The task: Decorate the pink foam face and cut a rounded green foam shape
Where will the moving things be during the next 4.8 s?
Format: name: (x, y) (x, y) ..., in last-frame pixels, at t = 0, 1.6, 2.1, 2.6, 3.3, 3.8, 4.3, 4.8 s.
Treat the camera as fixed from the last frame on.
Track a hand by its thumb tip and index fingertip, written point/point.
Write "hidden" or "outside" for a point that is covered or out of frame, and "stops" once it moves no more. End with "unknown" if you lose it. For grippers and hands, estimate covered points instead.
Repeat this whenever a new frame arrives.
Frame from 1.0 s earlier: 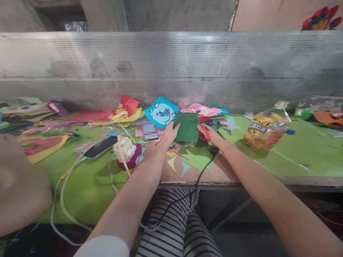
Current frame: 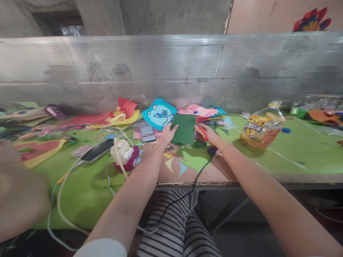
red-handled scissors: (201, 131) (207, 133) (208, 133) (207, 133) (200, 132) stops
left hand: (177, 125)/(178, 122) (181, 129)/(179, 130) unknown
right hand: (194, 127)/(198, 133) (199, 132)/(202, 135) (201, 134)/(203, 137) (201, 134)/(202, 136) (193, 129)/(197, 133) stops

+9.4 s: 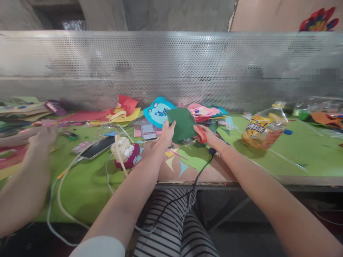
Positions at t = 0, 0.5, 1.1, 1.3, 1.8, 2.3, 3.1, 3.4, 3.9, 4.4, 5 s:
dark green foam sheet: (182, 124) (182, 124) (184, 128) (185, 131) (184, 128) (182, 126) stops
right hand: (193, 127)/(195, 132) (192, 128)/(198, 131) (196, 123)/(200, 127) (197, 124)/(199, 125) (194, 126)/(198, 127) (195, 125)/(196, 131) (193, 126)/(198, 134) stops

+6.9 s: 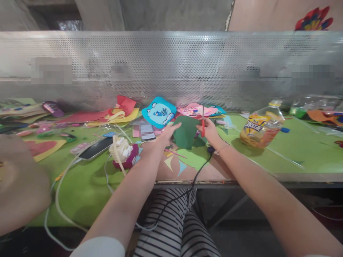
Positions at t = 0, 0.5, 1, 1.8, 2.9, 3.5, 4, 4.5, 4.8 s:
dark green foam sheet: (185, 131) (185, 133) (185, 136) (185, 136) (185, 137) (185, 137) stops
red-handled scissors: (203, 124) (203, 125) (203, 130) (205, 130) (205, 130) (206, 130) (205, 132) stops
left hand: (180, 121)/(182, 126) (182, 128)/(180, 127) (183, 130)/(183, 129) (183, 130)/(183, 129) (183, 131)/(182, 129) (184, 132)/(183, 130) stops
right hand: (195, 125)/(199, 121) (198, 128)/(199, 119) (198, 134)/(197, 129) (199, 135)/(198, 130) (200, 134)/(198, 129) (200, 133)/(200, 131) (199, 136)/(198, 133) stops

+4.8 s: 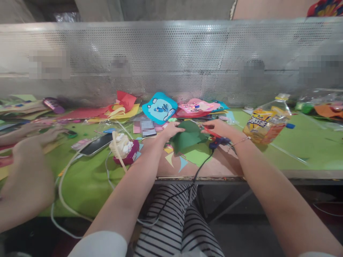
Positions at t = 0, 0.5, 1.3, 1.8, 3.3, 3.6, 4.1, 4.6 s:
right hand: (201, 132)/(201, 130) (204, 132)/(202, 130) (202, 130)/(204, 130) (202, 130)/(205, 132) (200, 130)/(197, 124) stops

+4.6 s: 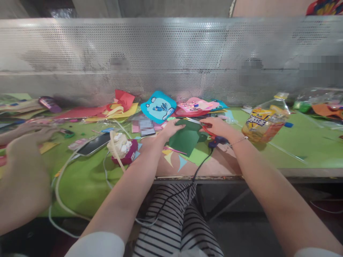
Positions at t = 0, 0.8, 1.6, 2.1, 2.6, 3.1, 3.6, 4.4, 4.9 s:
dark green foam sheet: (185, 138) (185, 138) (185, 138) (185, 135) (185, 130) (187, 126) (183, 123) stops
left hand: (187, 126)/(186, 124) (187, 126)/(186, 125) (187, 126)/(186, 125) (185, 124)/(183, 123) (180, 117)/(181, 118) (186, 124)/(184, 123) (182, 121)/(179, 119) stops
right hand: (200, 130)/(197, 123) (201, 130)/(198, 122) (201, 131)/(198, 124) (202, 123)/(203, 121) (195, 125)/(197, 123) (198, 123)/(200, 120) (194, 125)/(197, 127) stops

